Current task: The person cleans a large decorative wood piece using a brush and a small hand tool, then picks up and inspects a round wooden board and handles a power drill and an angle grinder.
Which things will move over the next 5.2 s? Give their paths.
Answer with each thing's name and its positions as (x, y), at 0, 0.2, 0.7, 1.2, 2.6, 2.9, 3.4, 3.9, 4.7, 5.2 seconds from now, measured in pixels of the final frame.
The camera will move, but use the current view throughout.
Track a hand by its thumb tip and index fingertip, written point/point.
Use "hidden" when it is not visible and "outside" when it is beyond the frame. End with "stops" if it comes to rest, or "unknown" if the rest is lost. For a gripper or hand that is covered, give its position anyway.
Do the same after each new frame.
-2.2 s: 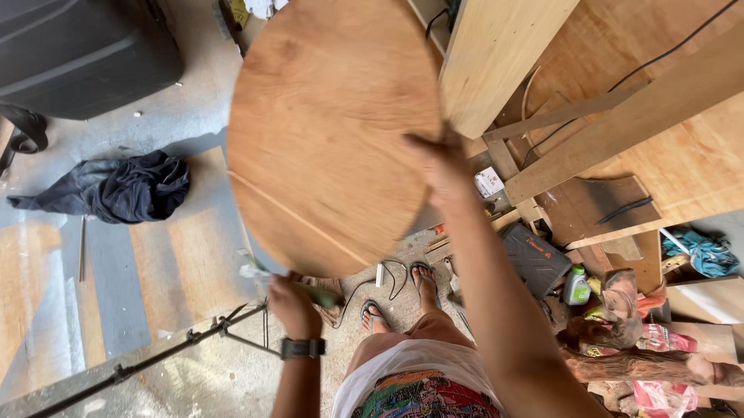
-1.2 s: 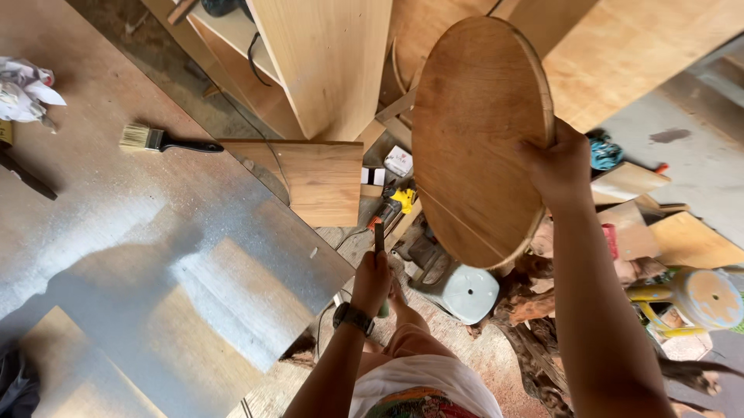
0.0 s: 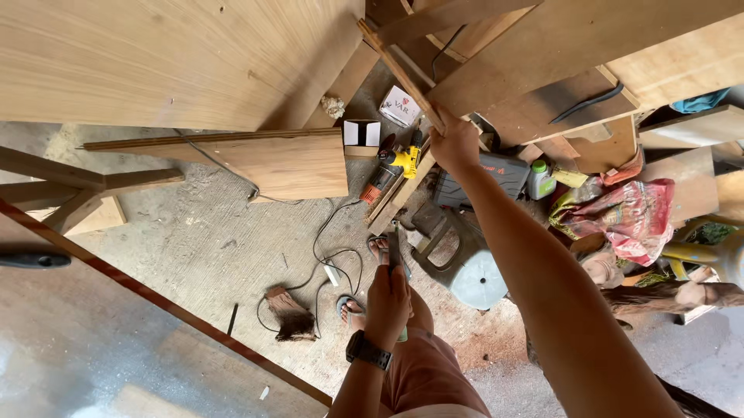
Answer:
round wooden board: (401, 77) (407, 82) (402, 92) (427, 88) (419, 75) (415, 70) (439, 72) (431, 73) stops
green-handled chisel: (395, 265) (400, 262) (402, 202) (404, 227) (409, 200) (422, 191) (418, 175) (381, 209) (403, 251) outside
yellow power drill: (406, 160) (406, 160) (406, 160) (406, 160) (406, 160) (406, 160) (406, 160) (406, 160) (443, 235) (380, 269)
left hand: (401, 275)/(403, 288) (406, 271)/(411, 285) (390, 212)/(419, 220) (411, 234)/(415, 246) (418, 213)/(418, 226) (433, 200)/(426, 213) (433, 187)/(422, 201) (391, 213)/(392, 224) (433, 253)/(423, 245) (293, 411)/outside
right hand: (432, 133)/(430, 103) (441, 133)/(437, 101) (433, 155)/(426, 121) (469, 156)/(464, 120) (459, 131)/(457, 99) (453, 106)/(451, 76) (470, 122)/(474, 112) (386, 183)/(392, 156) (467, 272)/(482, 255) outside

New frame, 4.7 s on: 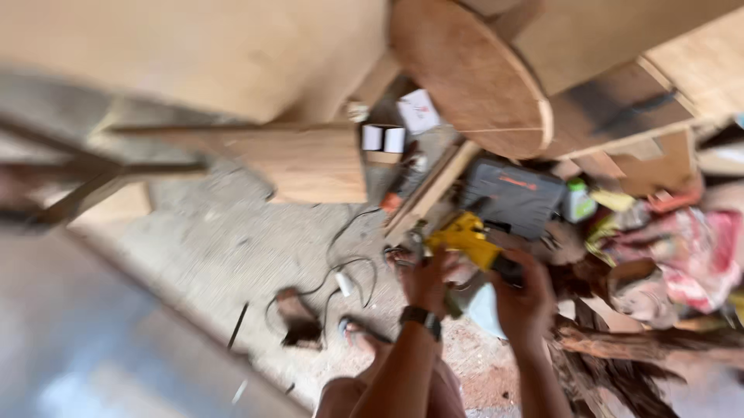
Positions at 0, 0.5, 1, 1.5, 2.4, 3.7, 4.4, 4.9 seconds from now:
green-handled chisel: (421, 253) (321, 374) (82, 276) (147, 232) (181, 230) hidden hidden hidden
thin green paintbrush: hidden (192, 400) outside outside outside hidden hidden hidden
yellow power drill: (467, 240) (345, 344) outside outside outside stops
left hand: (455, 257)/(443, 249) (261, 411)/outside outside (44, 231)/(78, 239) (41, 251)/(84, 222) (10, 248)/(15, 238) (4, 275)/(12, 275) (67, 253)/(89, 249)
right hand: (493, 280)/(510, 261) outside outside outside outside/(16, 198) outside outside outside

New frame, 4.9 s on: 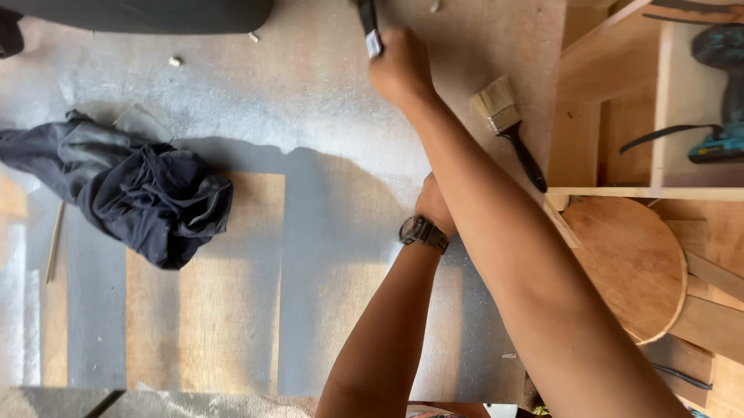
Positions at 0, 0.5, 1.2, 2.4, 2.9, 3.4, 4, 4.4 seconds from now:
black wire brush: (369, 23) (505, 92) outside hidden hidden hidden hidden hidden
orange and black angle grinder: (504, 272) (504, 272) (504, 272) (504, 272) (504, 272) (504, 272) (505, 274) (530, 308)
left hand: (455, 185)/(461, 193) (474, 179)/(476, 169) (483, 189)/(480, 168) (469, 196)/(468, 179) (538, 309)/(552, 323) (537, 372)/(537, 357) (579, 303)/(578, 280) (542, 378)/(545, 346)
right hand: (369, 54)/(369, 56) (523, 166)/(535, 148) outside (553, 208)/(547, 198) (529, 384)/(526, 374) (503, 333)/(499, 327) (484, 266)/(486, 277) (500, 302)/(498, 309)

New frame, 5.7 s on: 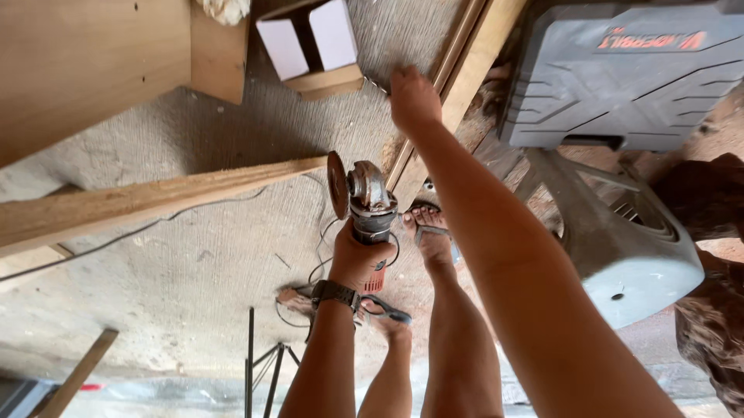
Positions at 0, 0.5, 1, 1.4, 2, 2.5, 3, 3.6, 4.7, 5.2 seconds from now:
orange and black angle grinder: (371, 223) (425, 322) outside hidden hidden hidden hidden outside hidden outside
left hand: (389, 255)/(381, 240) (467, 374)/(442, 336) outside outside unknown
right hand: (398, 95)/(393, 75) (472, 315)/(455, 311) outside outside unknown

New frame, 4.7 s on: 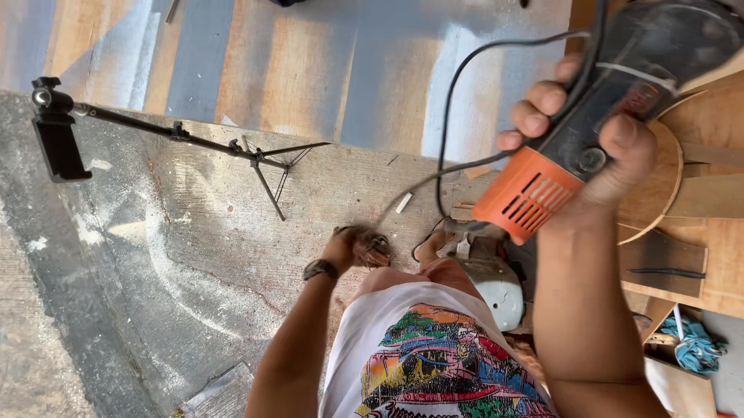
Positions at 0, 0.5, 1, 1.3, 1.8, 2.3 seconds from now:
orange and black angle grinder: (604, 110) (491, 181) (639, 37) outside outside outside
left hand: (365, 248)/(372, 229) (445, 187)/(456, 159) (525, 86)/(577, 61) (474, 93)/(484, 87) (444, 150)/(442, 146) (455, 126)/(449, 124)
right hand: (613, 134)/(567, 80) (467, 217)/(463, 183) (604, 81)/(580, 42) outside outside outside

